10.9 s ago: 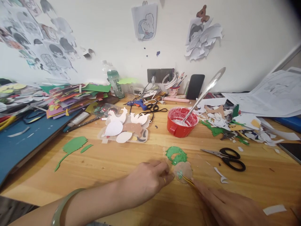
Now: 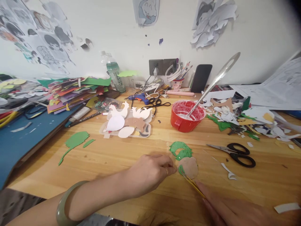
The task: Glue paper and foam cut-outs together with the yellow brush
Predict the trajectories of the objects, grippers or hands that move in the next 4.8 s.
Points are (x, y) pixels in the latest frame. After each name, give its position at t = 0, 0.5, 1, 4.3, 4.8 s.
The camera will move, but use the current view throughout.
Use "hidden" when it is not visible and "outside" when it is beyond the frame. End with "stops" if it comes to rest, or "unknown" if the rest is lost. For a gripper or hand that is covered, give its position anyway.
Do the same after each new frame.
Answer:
small green foam piece: (181, 170) (180, 169) (180, 170) (92, 135) (93, 135)

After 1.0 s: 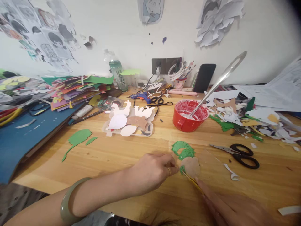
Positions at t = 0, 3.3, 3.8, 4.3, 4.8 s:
yellow brush: hidden (96, 134) (95, 131) (166, 122) (211, 159)
small green foam piece: (182, 169) (95, 133) stops

